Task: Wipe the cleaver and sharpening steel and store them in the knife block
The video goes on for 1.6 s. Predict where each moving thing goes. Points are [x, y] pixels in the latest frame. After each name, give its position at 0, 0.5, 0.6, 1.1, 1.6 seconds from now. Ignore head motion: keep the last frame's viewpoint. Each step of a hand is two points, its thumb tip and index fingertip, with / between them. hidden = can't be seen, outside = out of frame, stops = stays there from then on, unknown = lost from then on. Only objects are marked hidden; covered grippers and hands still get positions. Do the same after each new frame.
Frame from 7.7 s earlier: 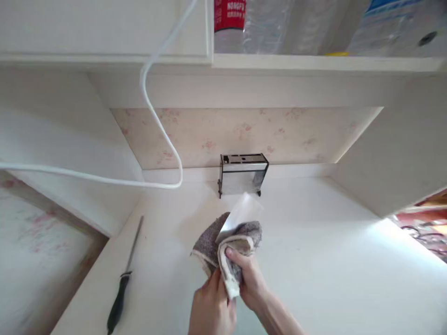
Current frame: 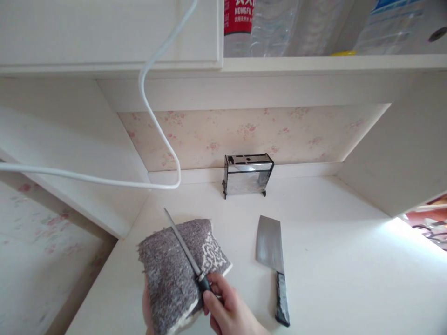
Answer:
black-handled sharpening steel: [198, 271] [201, 278] [173, 236] [170, 233] [171, 233]
right hand: [205, 290]/[201, 292] [208, 303]/[208, 307] [210, 313]/[208, 311] [214, 332]/[202, 308] [214, 324]/[205, 323]

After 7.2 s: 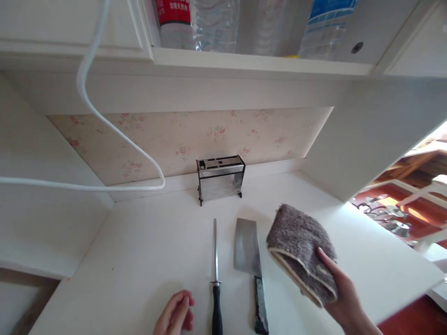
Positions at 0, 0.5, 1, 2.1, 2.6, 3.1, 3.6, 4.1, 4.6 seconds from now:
cleaver with dark handle: [250, 261] [250, 261] [250, 261] [271, 223] [249, 150] [240, 145] [233, 156] stops
grey-brown towel: [302, 251] [315, 263] stops
right hand: [307, 254]/[298, 252] [320, 262]/[316, 257] [331, 246]/[345, 244] [283, 240]/[288, 236] [268, 127]/[274, 131] [243, 111]/[255, 130] [231, 131]/[240, 145] [226, 150]/[235, 163] [227, 165]/[233, 162]

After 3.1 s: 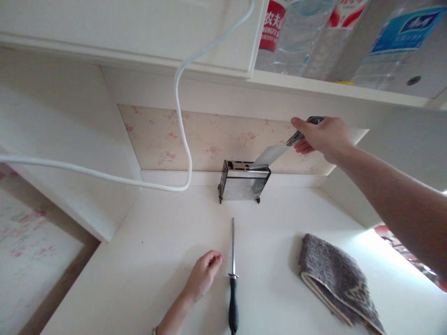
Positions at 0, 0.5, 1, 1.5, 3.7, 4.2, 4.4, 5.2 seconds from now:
cleaver with dark handle: [277, 152] [264, 161] stops
black-handled sharpening steel: [233, 274] [233, 274] [233, 274] [233, 274] [243, 135] [252, 141] [248, 156] [248, 157]
left hand: [223, 256]/[224, 265] [224, 256]/[224, 264] [224, 256]/[225, 264] [224, 257]/[225, 264] [248, 124]/[238, 126] [263, 135]/[252, 131] [257, 151]/[249, 148] [255, 161]/[248, 160]
right hand: [290, 122]/[296, 141] [268, 138]/[274, 152] [258, 154]/[264, 168] [258, 168]/[261, 167] [259, 257]/[253, 261] stops

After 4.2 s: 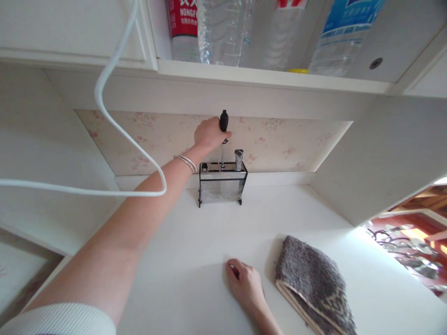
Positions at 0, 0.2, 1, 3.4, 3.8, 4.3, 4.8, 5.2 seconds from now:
black-handled sharpening steel: [223, 141] [223, 157] [224, 158] [274, 161] stops
grey-brown towel: [314, 283] [314, 283] [314, 283] [314, 283] [312, 285] [317, 267] [311, 262] [311, 262]
metal knife block: [222, 183] [222, 183] [222, 183] [267, 181] [264, 185] stops
left hand: [230, 135]/[220, 131] [228, 152]/[221, 149] [228, 162]/[222, 161] [246, 188]/[247, 182] [205, 238]/[207, 240] [190, 262]/[193, 263] [192, 261]/[196, 262] [195, 265]/[199, 269]
right hand: [230, 265]/[226, 268] [231, 265]/[227, 269] [231, 266]/[227, 269] [286, 185]/[290, 175] [288, 253]/[298, 244] [296, 261]/[295, 241] [231, 257]/[230, 256] [196, 275]/[195, 281]

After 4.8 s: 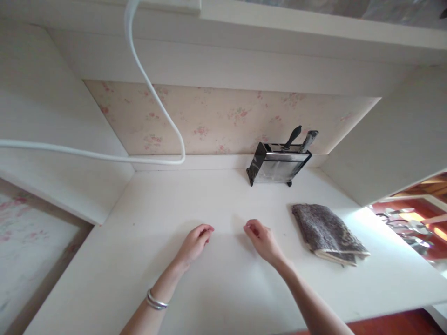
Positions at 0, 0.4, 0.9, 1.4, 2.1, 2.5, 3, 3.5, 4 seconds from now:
left hand: [212, 231]/[214, 232] [215, 234]/[218, 237] [212, 235]/[217, 237] [208, 242]/[213, 247] [209, 239]/[213, 244] [208, 238]/[212, 243] [208, 240]/[213, 246] stops
right hand: [247, 228]/[245, 227] [215, 242]/[214, 247] [217, 243]/[210, 246] [217, 244]/[213, 249] [218, 240]/[216, 242] stops

